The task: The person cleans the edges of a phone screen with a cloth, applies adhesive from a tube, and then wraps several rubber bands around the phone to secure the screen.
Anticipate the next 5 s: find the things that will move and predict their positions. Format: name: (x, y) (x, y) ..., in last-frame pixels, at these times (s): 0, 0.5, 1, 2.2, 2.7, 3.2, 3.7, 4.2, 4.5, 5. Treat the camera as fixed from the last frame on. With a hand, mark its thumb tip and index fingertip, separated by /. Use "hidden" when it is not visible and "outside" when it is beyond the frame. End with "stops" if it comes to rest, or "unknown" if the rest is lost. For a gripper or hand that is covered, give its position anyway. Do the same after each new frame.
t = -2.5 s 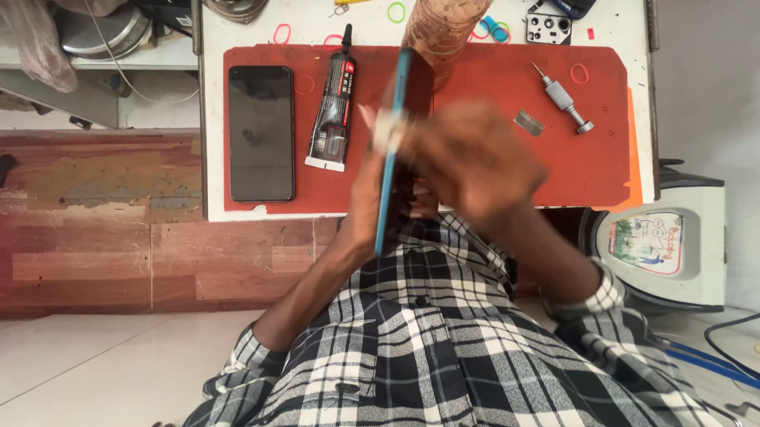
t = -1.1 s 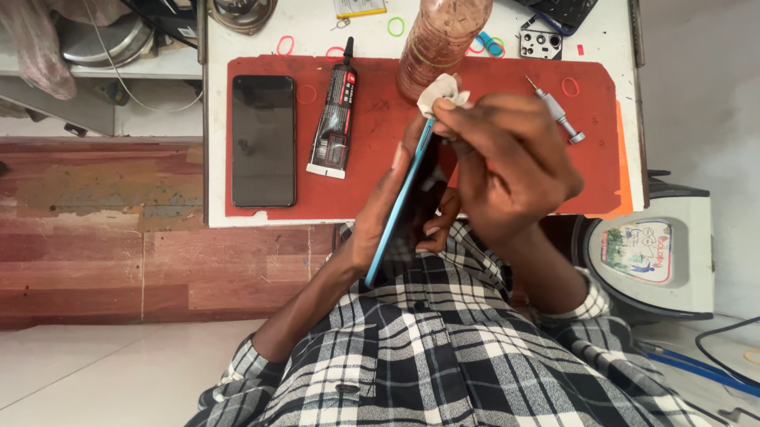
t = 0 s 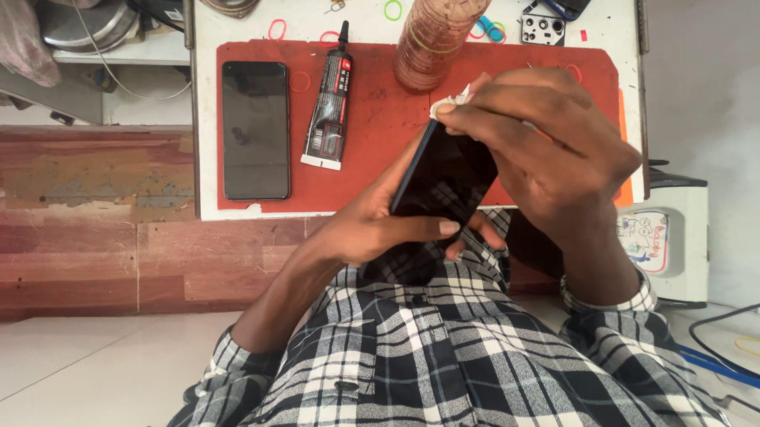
smartphone with blue frame: (430, 199) (425, 204) (427, 200) (453, 220) (450, 190) (438, 185) (391, 143) (365, 133) (391, 136) (417, 156)
crumpled white cloth: (450, 104) (460, 116) (503, 129) (469, 130) (563, 117) (485, 105) (430, 157) (416, 182) (439, 144) (468, 152)
left hand: (457, 226)/(467, 114) (448, 233)/(473, 145) (442, 234)/(471, 116) (476, 234)/(473, 140) (449, 183)/(449, 113) (439, 168)/(431, 101) (384, 124)/(373, 90) (359, 116)/(336, 74) (397, 135)/(371, 101) (421, 137)/(401, 103)
right hand: (469, 122)/(458, 108) (457, 127)/(460, 120) (502, 152)/(508, 147) (481, 154)/(481, 140) (592, 113)/(604, 99) (489, 113)/(512, 96) (449, 151)/(462, 139) (416, 195)/(429, 189) (442, 154)/(469, 160) (461, 171)/(482, 173)

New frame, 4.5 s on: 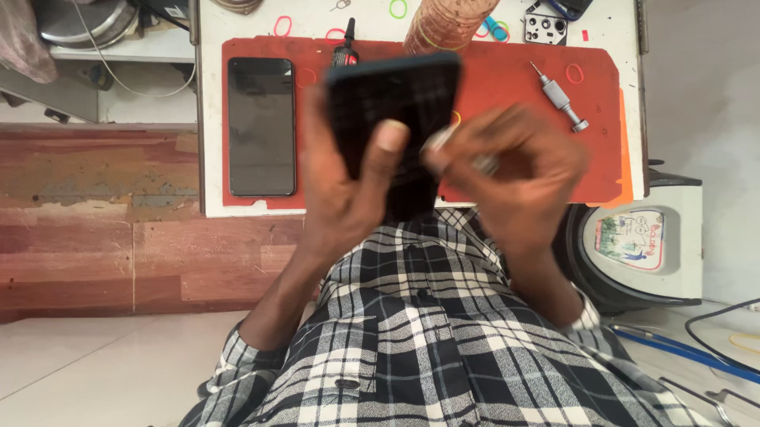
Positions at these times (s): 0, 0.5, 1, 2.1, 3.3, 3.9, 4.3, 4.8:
smartphone with blue frame: (392, 133) (417, 153) (389, 138) (371, 129) (311, 97) (311, 94) (313, 100) (319, 98)
crumpled white cloth: (441, 141) (468, 149) (458, 218) (420, 149) (423, 146) (434, 131) (433, 140) (405, 163)
left hand: (399, 132)/(371, 97) (422, 134)/(401, 99) (365, 100)/(382, 77) (344, 107)/(324, 63) (304, 71)/(327, 47) (314, 70)/(328, 54) (319, 72)/(335, 58) (311, 70)/(329, 48)
right hand: (443, 151)/(470, 157) (462, 168)/(482, 170) (467, 227)/(482, 208) (428, 165)/(442, 161) (423, 139)/(437, 138) (440, 117)/(431, 116) (440, 123)/(433, 117) (406, 167)/(407, 150)

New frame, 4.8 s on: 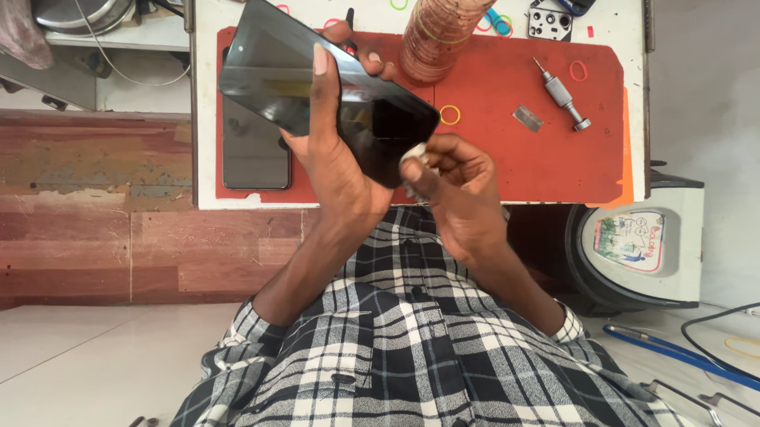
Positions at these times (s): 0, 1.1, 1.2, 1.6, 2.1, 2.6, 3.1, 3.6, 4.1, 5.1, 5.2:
smartphone with blue frame: (330, 93) (348, 101) (350, 103) (373, 117) (369, 113) (370, 96) (451, 135) (416, 135) (376, 130) (405, 119) (407, 117)
crumpled white cloth: (413, 161) (395, 185) (411, 169) (448, 163) (452, 138) (460, 150) (494, 42) (384, 149) (378, 196) (425, 120) (420, 102)
left hand: (323, 65)/(341, 43) (334, 57)/(348, 54) (342, 61)/(351, 57) (364, 68)/(387, 71) (363, 67)/(384, 65) (385, 64)/(418, 33) (471, 152)/(455, 92) (314, 97)/(425, 58) (301, 77)/(373, 69) (334, 73)/(416, 39) (335, 63)/(411, 29)
right hand: (414, 165)/(416, 148) (392, 188)/(402, 182) (413, 167)/(421, 163) (432, 166)/(448, 169) (457, 145)/(465, 138) (463, 138)/(474, 134) (488, 48)/(512, 51) (409, 168)/(392, 152) (403, 209)/(383, 193) (434, 121)/(435, 127) (434, 112)/(434, 108)

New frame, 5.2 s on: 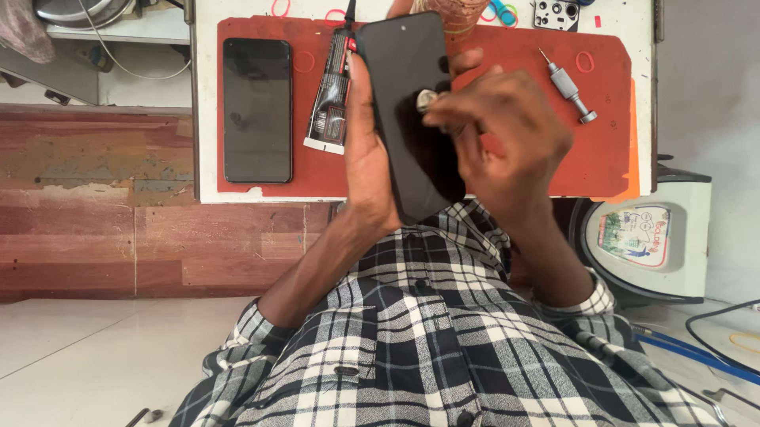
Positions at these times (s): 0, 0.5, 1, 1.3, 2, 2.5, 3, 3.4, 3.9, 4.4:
smartphone with blue frame: (413, 116) (377, 117) (376, 110) (401, 109) (438, 142) (456, 189) (458, 198) (430, 145) (390, 118) (364, 112)
crumpled white cloth: (426, 101) (412, 187) (441, 157) (449, 136) (478, 76) (447, 105) (465, 103) (406, 182) (397, 185) (391, 185)
left hand: (341, 62)/(418, 27) (306, 79)/(349, 34) (313, 65)/(380, 53) (390, 75)/(435, 34) (459, 141)/(467, 83) (465, 163)/(475, 159) (410, 128)/(492, 145) (346, 105)/(446, 82) (340, 82)/(350, 30) (302, 88)/(346, 40)
right hand: (441, 111)/(440, 107) (414, 188)/(421, 180) (451, 157)/(456, 150) (463, 136)/(467, 122) (478, 80)/(496, 66) (457, 111)/(474, 94) (467, 109)/(483, 90) (408, 195)/(415, 176) (404, 193)/(408, 179) (397, 195)/(401, 178)

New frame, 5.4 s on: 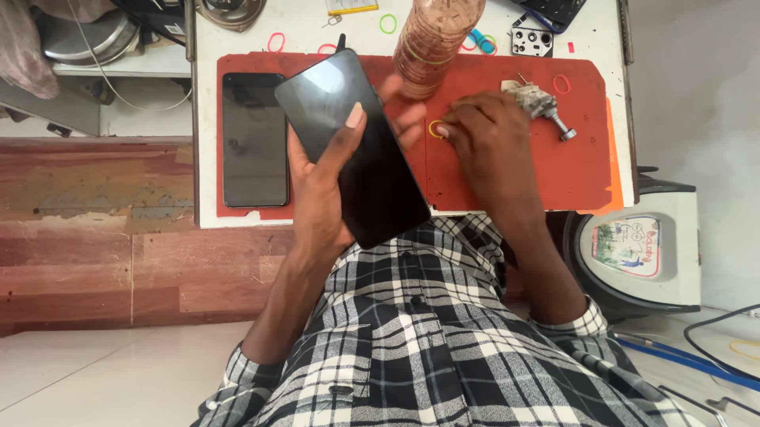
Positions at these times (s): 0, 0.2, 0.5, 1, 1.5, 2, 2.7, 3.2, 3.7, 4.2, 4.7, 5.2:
smartphone with blue frame: (354, 148) (364, 152) (385, 166) (402, 181) (410, 187) (350, 191) (359, 175) (418, 199) (405, 199) (403, 198) (317, 104) (362, 163)
yellow rubber band: (436, 129) (439, 129) (439, 126) (453, 119) (468, 133) (460, 185) (572, 138) (466, 171) (443, 159) (446, 171) hidden hidden
left hand: (353, 111)/(353, 76) (343, 105)/(385, 90) (365, 108)/(429, 95) (419, 149)/(444, 136) (432, 159)/(463, 149) (370, 188)/(410, 165) (377, 150)/(410, 115) (441, 187)/(454, 156) (428, 170)/(443, 153) (435, 194)/(444, 182) (313, 65)/(303, 37) (376, 124)/(385, 91)
right hand: (440, 128)/(452, 121) (442, 130)/(454, 126) (450, 128)/(456, 120) (457, 127)/(465, 121) (483, 136)/(474, 135) (538, 164)/(524, 177) (558, 157)/(575, 50) (453, 212)/(448, 107) (442, 189)/(433, 98) (434, 208)/(425, 144) (390, 275)/(372, 255) (527, 45)/(523, 27)

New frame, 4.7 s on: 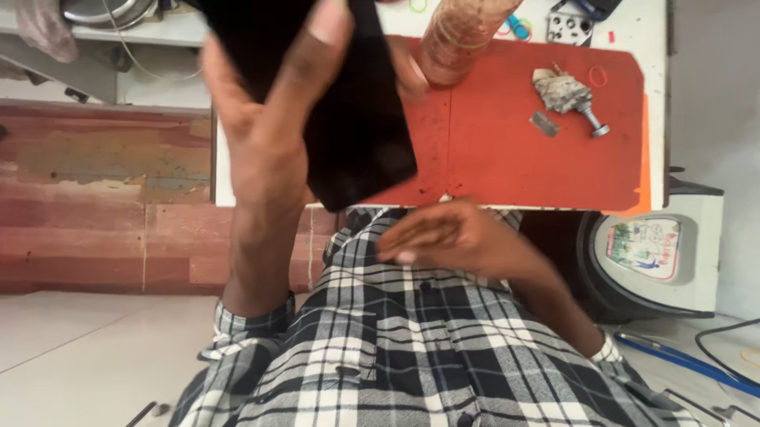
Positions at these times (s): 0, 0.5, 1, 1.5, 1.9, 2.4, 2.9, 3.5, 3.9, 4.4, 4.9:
smartphone with blue frame: (332, 83) (373, 149) (377, 160) (374, 159) (383, 162) (390, 166) (417, 178) (332, 145) (386, 146) (440, 182) (452, 181)
pink rubber band: hidden hidden hidden (516, 36) (523, 34) (527, 27) (476, 154) (495, 149) (576, 143) (477, 183) (482, 181)
small blue plastic piece: (517, 26) (517, 26) (512, 27) (489, 50) stops
left hand: (330, 40)/(319, 11) (390, 109)/(399, 74) (395, 120)/(400, 88) (394, 122)/(401, 102) (404, 125)/(414, 115) (412, 129)/(424, 125) (436, 146)/(465, 138) (346, 143)/(388, 90) (408, 142)/(424, 90) (443, 194)/(474, 142) (448, 197)/(472, 162)
right hand: (397, 265)/(379, 244) (549, 31)/(546, 11) (523, 33)/(526, 30) (580, 57)/(589, 49) (526, 29)/(538, 33) (542, 34)/(548, 36) (487, 140)/(471, 147) (670, 217)/(648, 149) (534, 191)/(573, 46) (456, 253)/(455, 91) (441, 240)/(426, 183)

